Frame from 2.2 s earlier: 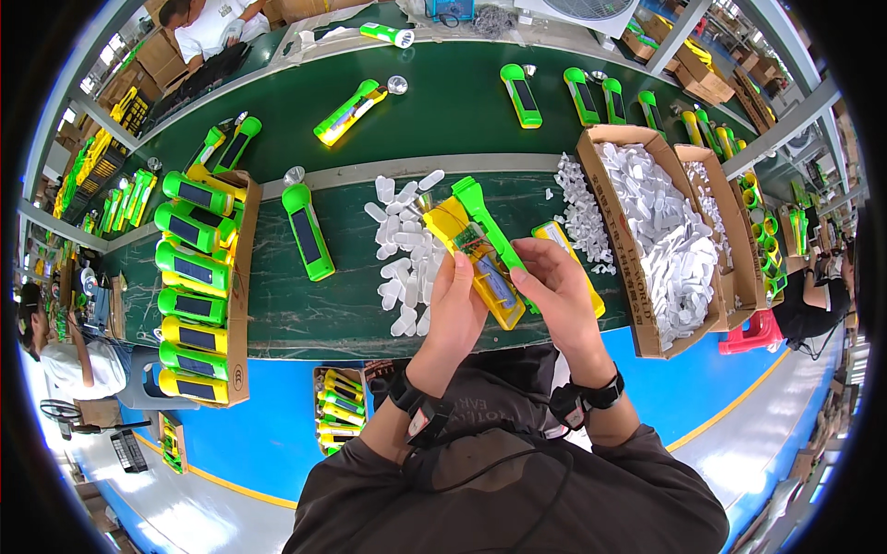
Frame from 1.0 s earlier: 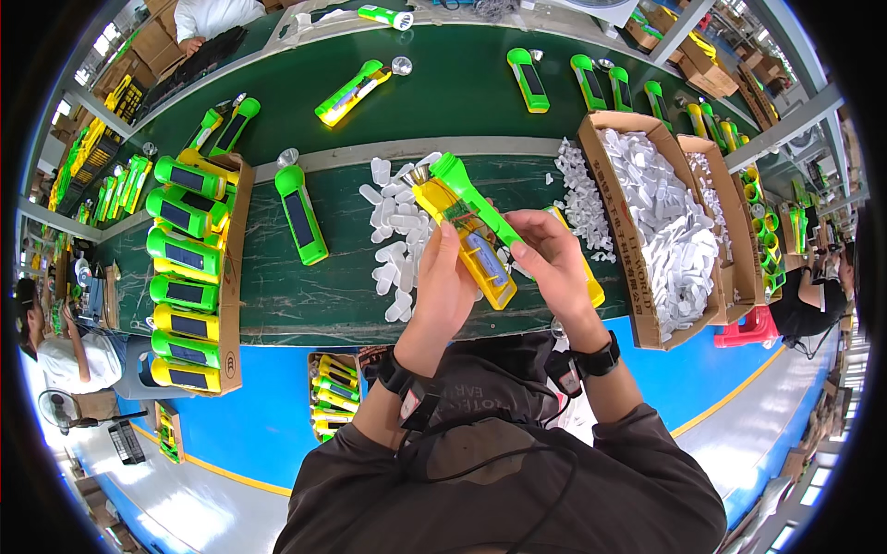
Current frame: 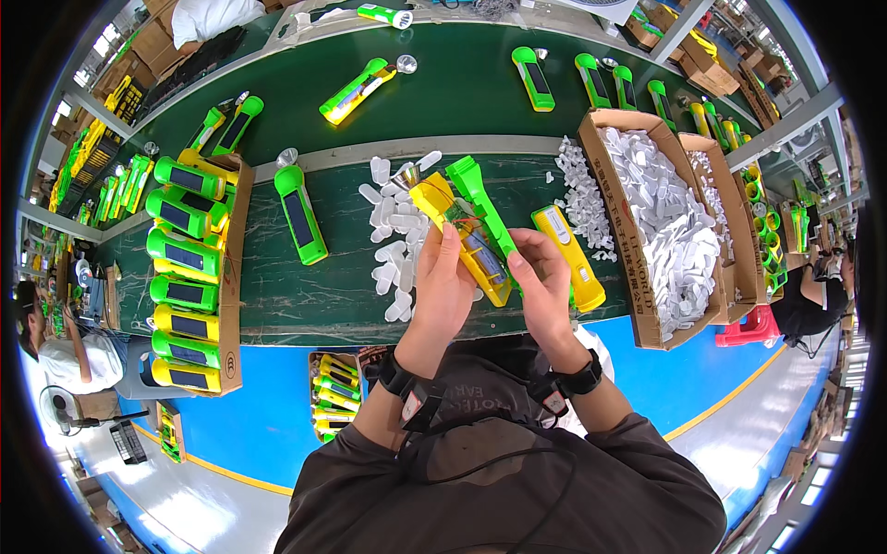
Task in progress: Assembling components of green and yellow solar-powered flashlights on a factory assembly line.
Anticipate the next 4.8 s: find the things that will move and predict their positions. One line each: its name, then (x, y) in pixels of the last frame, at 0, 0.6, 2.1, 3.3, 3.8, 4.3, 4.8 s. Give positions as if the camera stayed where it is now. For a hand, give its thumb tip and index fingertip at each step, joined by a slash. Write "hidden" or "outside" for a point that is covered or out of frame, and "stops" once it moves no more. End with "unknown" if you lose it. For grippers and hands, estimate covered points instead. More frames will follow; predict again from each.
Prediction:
green and yellow solar flashlight: (468, 233) (460, 240) (403, 261) (429, 249) (420, 239) (416, 240) (408, 239)
white oval plastic cover: hidden hidden hidden (457, 222) (419, 242) (408, 242) (389, 235)
left hand: (441, 224)/(464, 203) (432, 230)/(461, 211) (404, 251)/(403, 226) (451, 246)/(442, 227) (459, 249)/(439, 219) (443, 232)/(430, 207) (418, 227)/(418, 213)
right hand: (509, 257)/(511, 233) (485, 272)/(484, 241) (466, 232)/(468, 230) (447, 231)/(443, 217) (423, 237)/(433, 231) (418, 243)/(429, 243) (446, 269)/(449, 223)

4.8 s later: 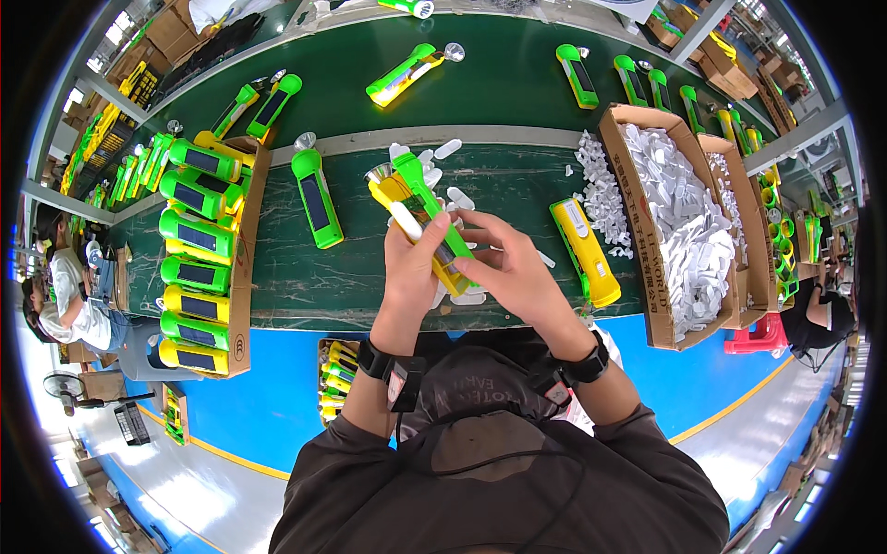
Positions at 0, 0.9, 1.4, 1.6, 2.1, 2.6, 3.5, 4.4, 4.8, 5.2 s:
green and yellow solar flashlight: (425, 226) (424, 228) (428, 251) (433, 258) (434, 251) (441, 243) (446, 239) (425, 242) (415, 265) (421, 269)
white oval plastic cover: (406, 222) (394, 219) hidden hidden hidden (457, 225) hidden (423, 225) (413, 248) (416, 257)
small white switch button: hidden hidden hidden hidden hidden (536, 154) hidden (398, 235) (388, 255) (403, 260)
left hand: (436, 215)/(436, 201) (393, 214)/(426, 202) (371, 208)/(420, 194) (372, 212)/(423, 201) (444, 249)/(444, 218) (469, 250)/(441, 210) (470, 260)/(427, 202) (352, 195)/(410, 182) (347, 206)/(402, 201) (362, 206)/(406, 199)
right hand: (463, 257)/(468, 211) (449, 275)/(459, 236) (455, 310)/(459, 256) (454, 322)/(461, 269) (558, 165)/(574, 158) (535, 154)/(537, 151) (447, 221)/(460, 189) (459, 293)/(443, 275) (459, 303)/(430, 284) (455, 319)/(433, 285)

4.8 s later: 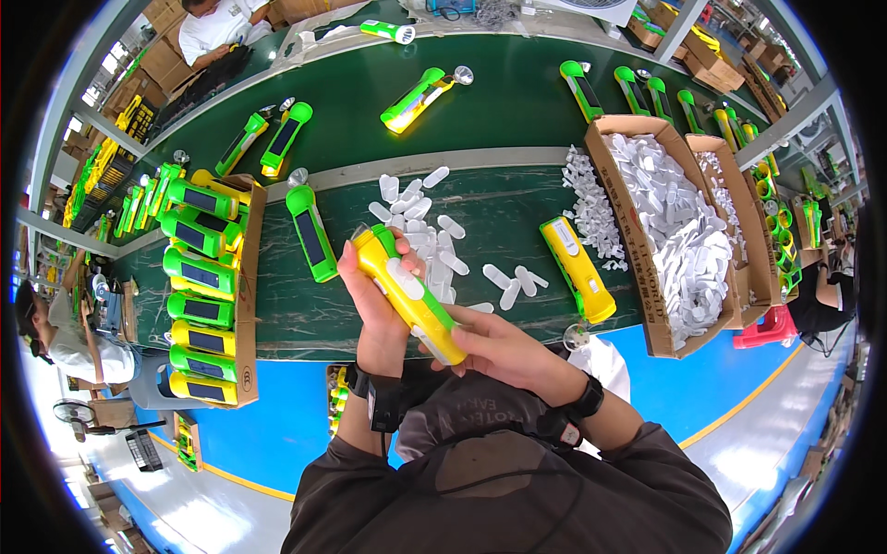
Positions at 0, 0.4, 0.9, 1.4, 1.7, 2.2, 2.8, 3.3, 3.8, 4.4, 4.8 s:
green and yellow solar flashlight: (407, 295) (415, 297) (432, 291) (425, 303) (439, 284) (445, 284) (459, 293) (496, 241) (550, 75) (558, 86) (558, 86)
green and yellow solar flashlight: (416, 100) (416, 100) (416, 100) (416, 100) (416, 100) (416, 100) (416, 100) (416, 100) (416, 100) (401, 72) (379, 91)
white oval plastic cover: (405, 278) (409, 287) (445, 292) (449, 306) hidden hidden hidden (507, 216) hidden hidden hidden
small white switch button: (381, 287) (396, 292) (415, 298) (424, 321) (435, 315) (453, 304) (472, 293) (477, 223) hidden hidden hidden
left hand: (339, 242)/(392, 233) (352, 241)/(396, 231) (370, 254)/(428, 224) (390, 288)/(421, 247) (462, 307)/(443, 235) (509, 304)/(474, 232) (449, 251)/(465, 224) (425, 226)/(488, 235) (357, 288)/(393, 272) (329, 309)/(357, 286) (337, 287)/(362, 268)
right hand: (451, 330)/(424, 312) (449, 346)/(427, 313) (440, 355)/(432, 332) (437, 360)/(439, 321) (474, 290)/(457, 240) (504, 283)/(473, 247) (498, 277)/(493, 240) (557, 273)/(508, 240) (548, 102)/(560, 77) (435, 89)/(464, 96) (421, 119)/(435, 128)

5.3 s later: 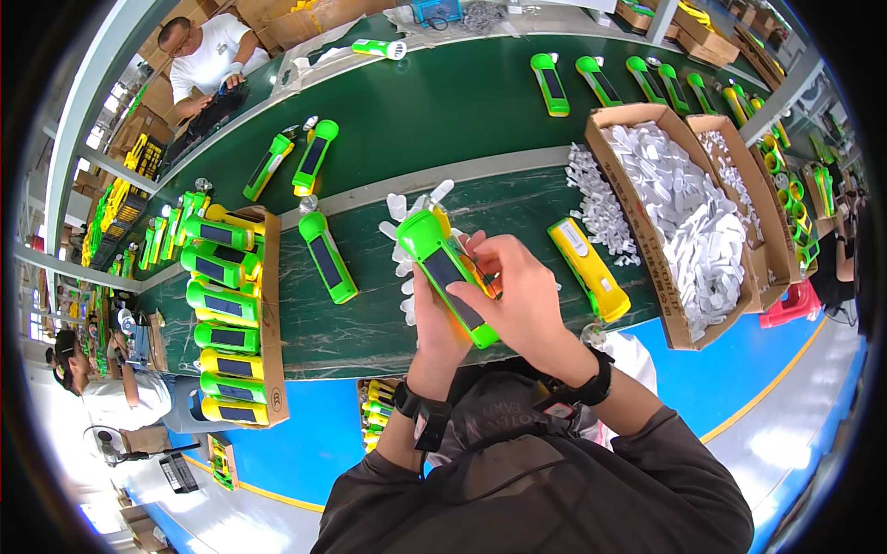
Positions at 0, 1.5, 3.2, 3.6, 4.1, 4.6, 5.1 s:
green and yellow solar flashlight: (449, 277) (447, 269) (432, 289) (422, 284) (413, 276) (415, 277) (426, 277)
white oval plastic cover: hidden hidden (464, 262) (437, 259) (420, 277) (413, 275) (401, 269)
left hand: (412, 260)/(460, 234) (426, 257)/(451, 227) (460, 281)/(448, 261) (471, 278)/(430, 251) (461, 275)/(419, 239) (460, 279)/(437, 254) (411, 260)/(433, 247)
right hand: (456, 289)/(482, 253) (503, 291)/(496, 268) (479, 263)/(474, 252) (452, 264)/(456, 255) (434, 285)/(439, 275) (455, 285)/(454, 266) (467, 318)/(467, 281)

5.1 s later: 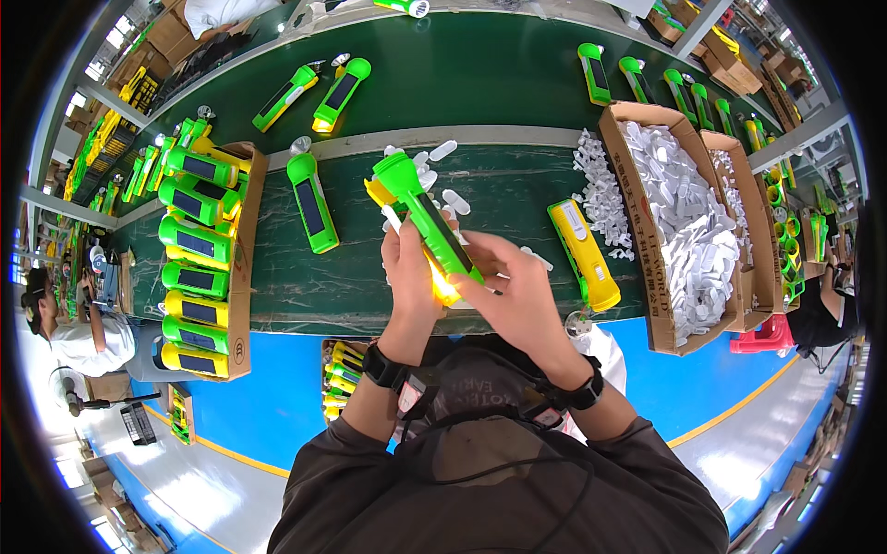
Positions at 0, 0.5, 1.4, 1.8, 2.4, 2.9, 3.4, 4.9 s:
green and yellow solar flashlight: (424, 226) (422, 233) (492, 298) (457, 268) (449, 245) (457, 226) (459, 230) (557, 64)
green and yellow solar flashlight: (341, 94) (341, 94) (341, 94) (341, 94) (341, 94) (341, 94) (341, 94) (375, 86)
white oval plastic cover: (394, 219) (393, 226) (471, 289) (457, 252) hidden hidden hidden hidden
small white switch button: hidden hidden hidden hidden (581, 162) (463, 217) hidden hidden
left hand: (405, 211)/(430, 201) (403, 221)/(433, 210) (468, 290)/(516, 286) (455, 261)/(475, 244) (473, 259)/(454, 217) (488, 254)/(445, 197) (484, 255)/(452, 201) (386, 105)/(361, 110)
right hand: (457, 280)/(463, 241) (445, 289)/(460, 250) (519, 231)/(475, 258) (591, 193)/(590, 182) (583, 161)/(584, 159) (462, 221)/(466, 218) (461, 215)/(471, 184) (530, 101)/(564, 68)

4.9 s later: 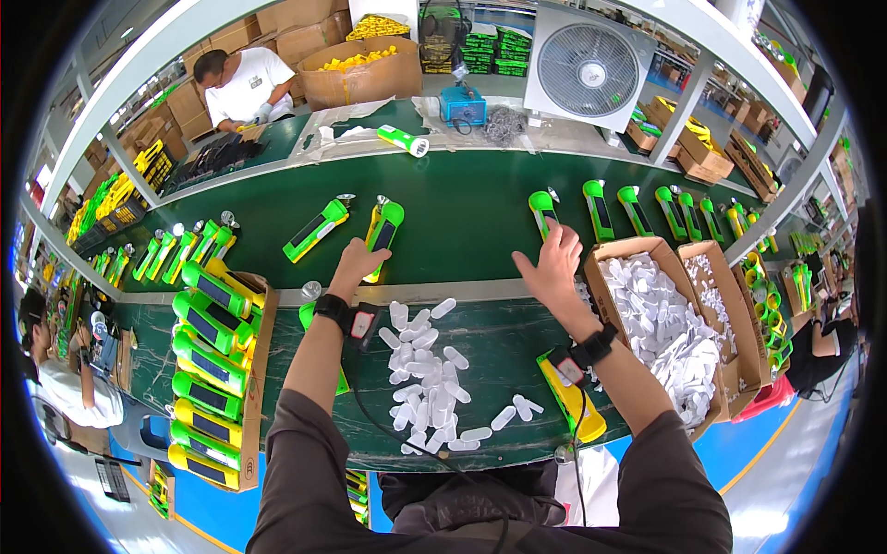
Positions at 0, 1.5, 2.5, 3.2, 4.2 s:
green and yellow solar flashlight: (546, 217) (562, 254) stops
green and yellow solar flashlight: (381, 238) (471, 399) (451, 400) (406, 408) (442, 413)
left hand: (390, 252)/(366, 253) (424, 371)/(457, 339) (433, 373)/(456, 345) (414, 390)/(409, 362) (479, 398)/(446, 369)
right hand: (522, 254)/(552, 220) (493, 411)/(498, 373) (508, 406)/(503, 378) (512, 419)/(497, 402) (461, 393)/(462, 385)

